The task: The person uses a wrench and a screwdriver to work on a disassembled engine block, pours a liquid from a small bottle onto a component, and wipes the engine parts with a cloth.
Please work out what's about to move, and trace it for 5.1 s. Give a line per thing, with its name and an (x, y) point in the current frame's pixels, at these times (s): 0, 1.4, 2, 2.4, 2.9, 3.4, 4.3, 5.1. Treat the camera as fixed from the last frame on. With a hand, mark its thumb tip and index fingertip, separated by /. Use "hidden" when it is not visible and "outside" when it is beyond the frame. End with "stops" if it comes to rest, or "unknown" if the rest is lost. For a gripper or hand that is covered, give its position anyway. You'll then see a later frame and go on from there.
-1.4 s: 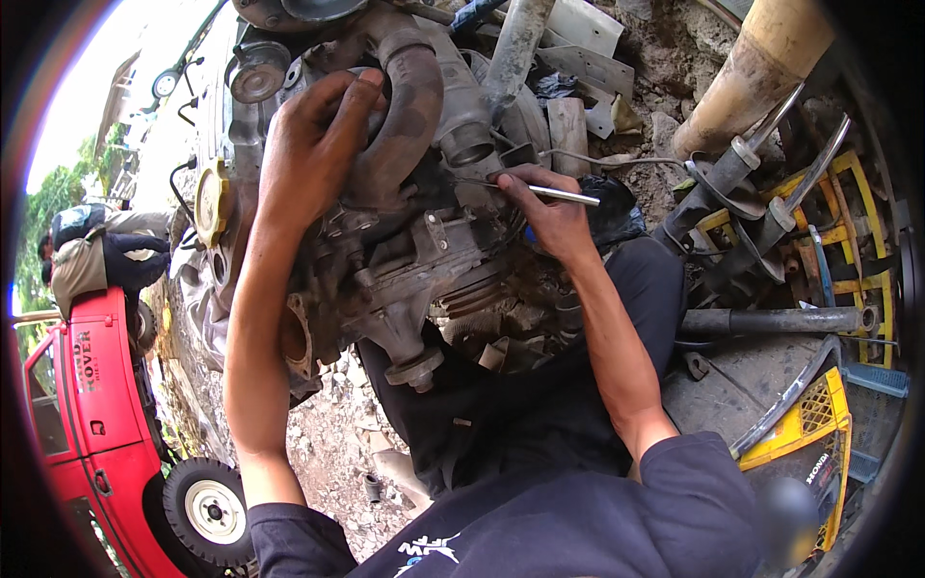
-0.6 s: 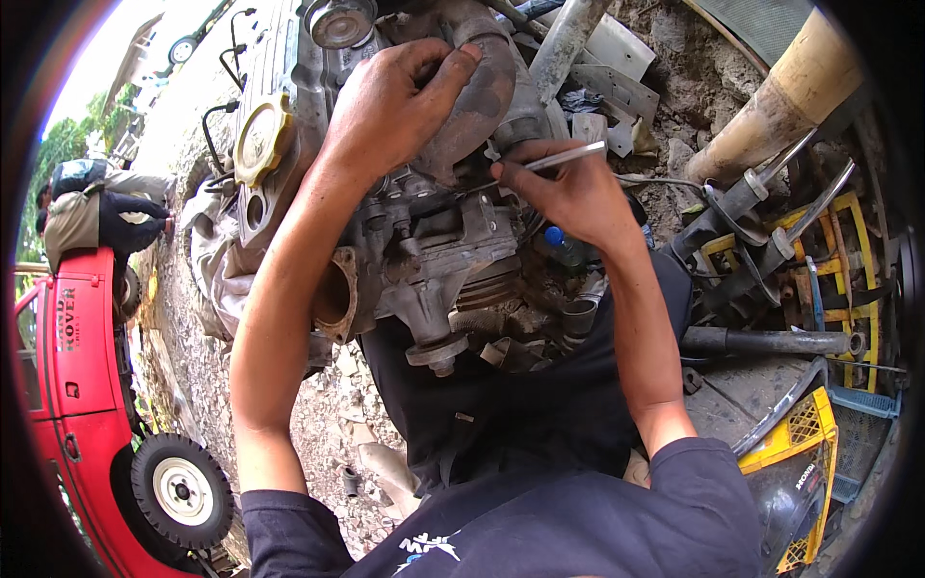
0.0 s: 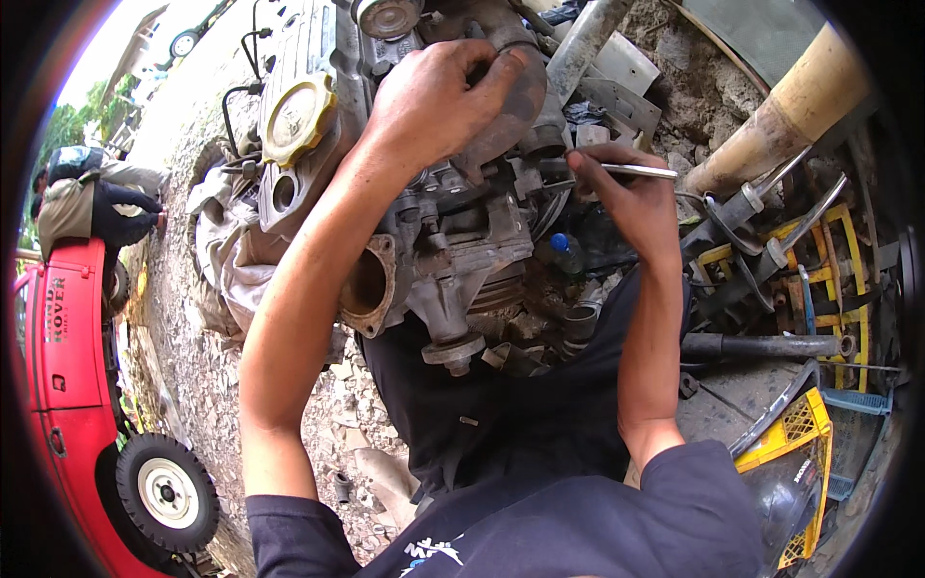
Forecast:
slim silver metal hand tool: (613, 168) (581, 156) (593, 227) (616, 220) (615, 210) (614, 209) (572, 198) (589, 181)
left hand: (521, 65)/(488, 69) (527, 67)/(496, 62) (509, 68)/(482, 73) (509, 69)/(478, 79) stops
right hand: (566, 166)/(565, 164) (563, 149)/(565, 153) (578, 207)/(567, 217) (596, 202)/(582, 213) (593, 193)/(587, 195) (596, 193)/(585, 197) (538, 195)/(540, 183) (575, 166)/(558, 171)

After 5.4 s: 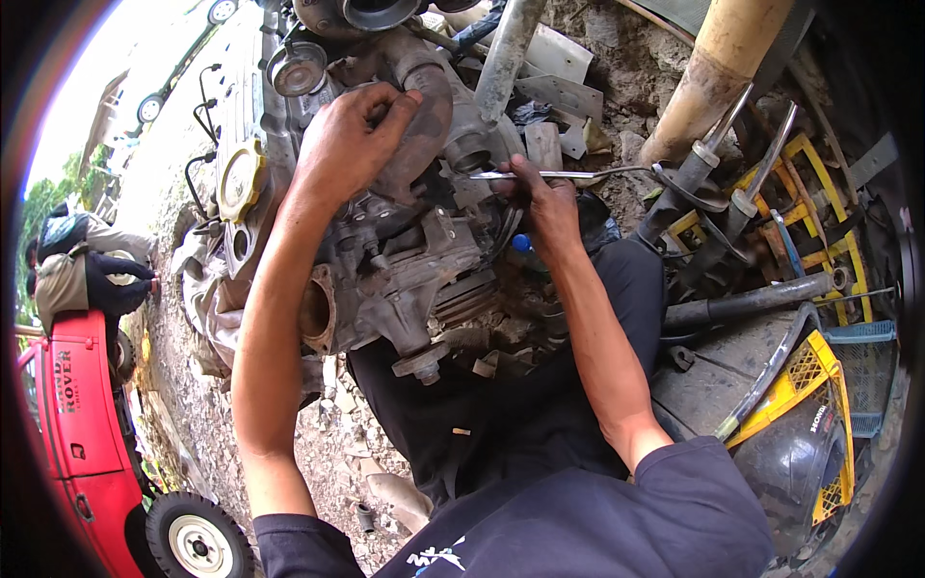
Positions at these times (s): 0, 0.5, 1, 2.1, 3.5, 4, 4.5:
slim silver metal hand tool: (532, 175) (504, 180) (526, 175) (534, 180) (516, 218) (510, 212) (490, 224)
left hand: (421, 99)/(402, 112) (423, 95)/(404, 107) (424, 93)/(403, 106) (357, 62)/(370, 77) (371, 118)/(375, 101) (365, 122)/(367, 105) (362, 118)/(365, 95)
right hand: (514, 158)/(497, 170) (490, 167)/(485, 179) (507, 162)/(499, 170) (511, 163)/(509, 172) (471, 197)/(470, 192) (466, 207)/(465, 192) (456, 216)/(454, 198)

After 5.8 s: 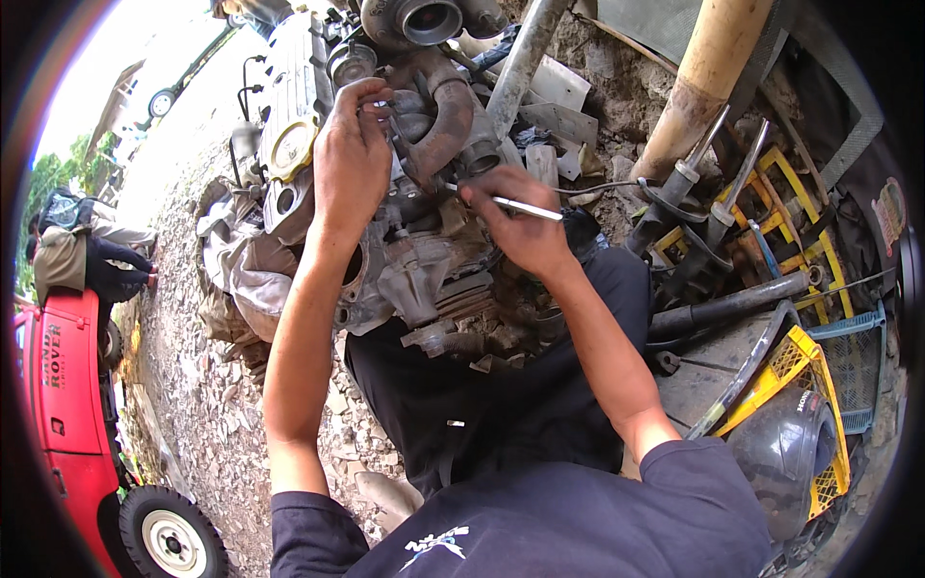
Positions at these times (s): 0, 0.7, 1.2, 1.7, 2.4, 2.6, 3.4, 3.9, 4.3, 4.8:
slim silver metal hand tool: (502, 202) (492, 197) (510, 185) (495, 154) (460, 183) (499, 191) (511, 199) (516, 201) (519, 189) (494, 171)
left hand: (369, 106)/(378, 88) (358, 102)/(359, 76) (367, 102)/(368, 72) (366, 102)/(369, 73) (373, 106)/(374, 80) (371, 106)/(374, 80) (378, 105)/(382, 76) (378, 111)/(381, 84) (381, 109)/(383, 83) (387, 112)/(387, 84)
right hand: (468, 192)/(472, 186) (458, 181)/(458, 171) (465, 184)/(467, 184) (450, 151)/(456, 154) (438, 164)/(441, 160) (464, 187)/(464, 183) (481, 191)/(478, 183) (478, 196)/(474, 181) (486, 185)/(481, 171) (453, 162)/(456, 151)

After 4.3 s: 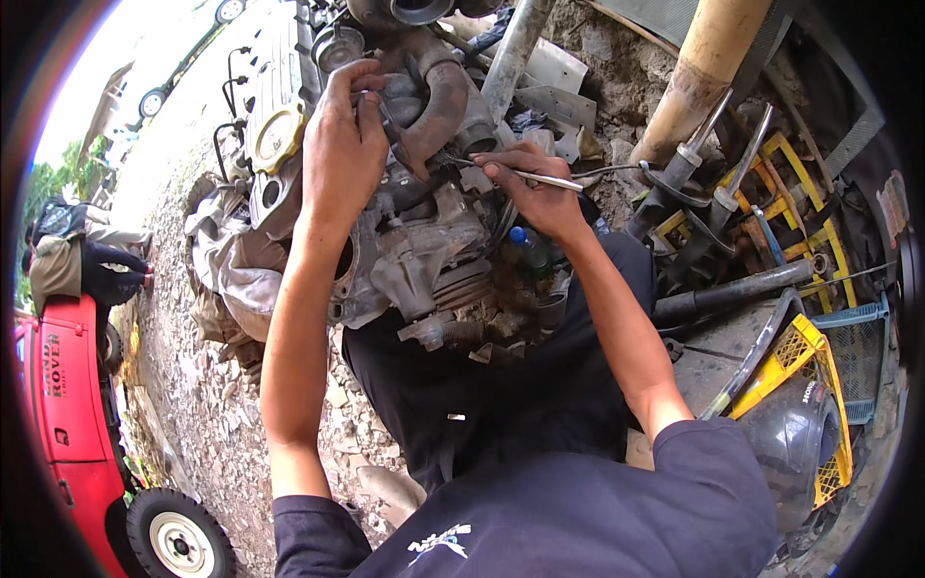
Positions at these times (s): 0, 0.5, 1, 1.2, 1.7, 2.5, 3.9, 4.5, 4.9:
slim silver metal hand tool: (519, 173) (491, 154) (467, 141) (482, 192) (480, 195) (487, 164) (493, 212) (477, 164) (493, 199)
right hand: (484, 170)/(478, 155) (448, 146)/(451, 134) (440, 137)/(432, 124) (456, 178)/(447, 162) (456, 176)/(444, 167) (454, 149)/(451, 139) (467, 188)/(460, 177) (447, 154)/(442, 139) (463, 181)/(461, 164)

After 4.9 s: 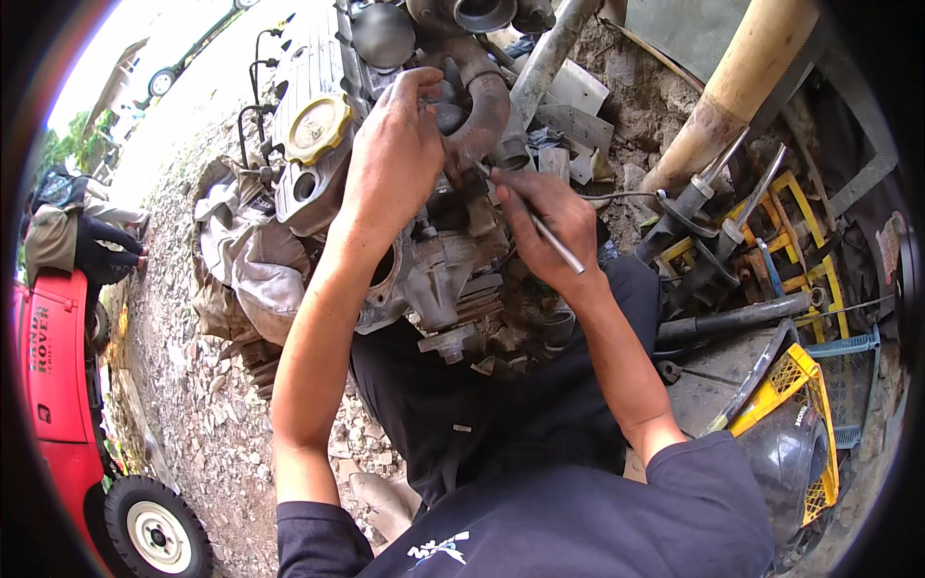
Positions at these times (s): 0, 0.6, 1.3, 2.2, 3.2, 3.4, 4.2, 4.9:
slim silver metal hand tool: (530, 217) (524, 205) (504, 213) (541, 158) (565, 174) (532, 187) (565, 190) (552, 193)
left hand: (429, 104)/(434, 73) (431, 106)/(435, 76) (405, 92)/(410, 60) (412, 95)/(417, 65) (416, 102)/(422, 72) (423, 103)/(427, 73) (421, 105)/(425, 77) (440, 111)/(430, 90)
right hand: (502, 196)/(501, 179) (492, 184)/(492, 168) (484, 185)/(484, 174) (496, 154)/(491, 151) (530, 166)/(527, 162) (500, 177)/(495, 174) (541, 172)/(528, 177) (565, 194)/(556, 200)

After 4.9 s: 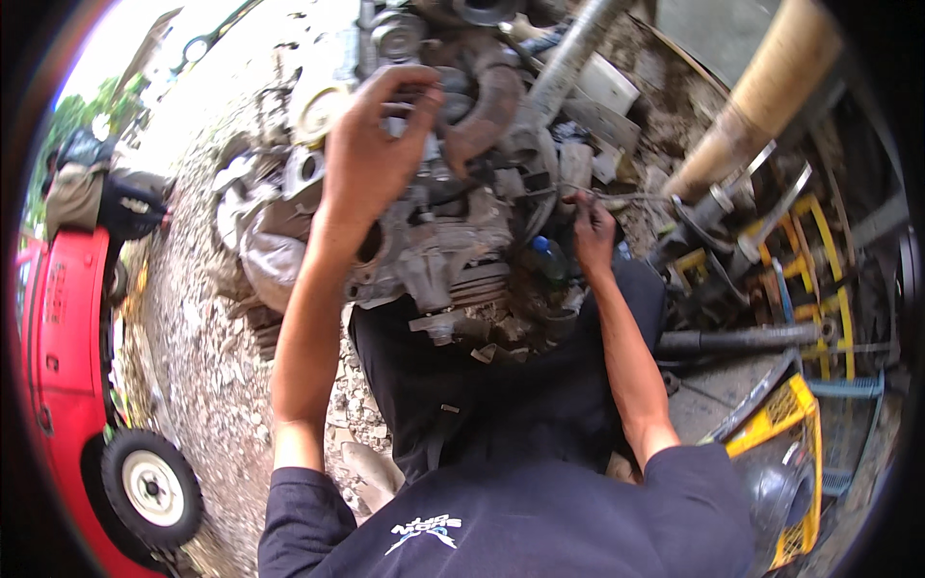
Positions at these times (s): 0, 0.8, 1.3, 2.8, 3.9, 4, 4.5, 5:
slim silver metal hand tool: (567, 191) (351, 232) (230, 199) hidden (691, 140) (685, 145) (558, 233) (539, 237)
dirty brown and grey cloth: (264, 243) (255, 258) (246, 266) (791, 165) (661, 215) (653, 215) (654, 239) (648, 236)
left hand: (446, 104)/(439, 83) (213, 225)/(226, 227) (260, 247)/(263, 245) outside/(780, 15) (557, 229)/(558, 217) (554, 218)/(555, 210) (547, 225)/(555, 222) (534, 197)/(542, 214)
right hand: (580, 193)/(571, 198) (329, 235)/(335, 224) (236, 215)/(260, 186) (735, 99)/(706, 97) (675, 129)/(675, 148) (669, 134)/(675, 153) (568, 238)/(563, 236) (557, 283)/(560, 250)

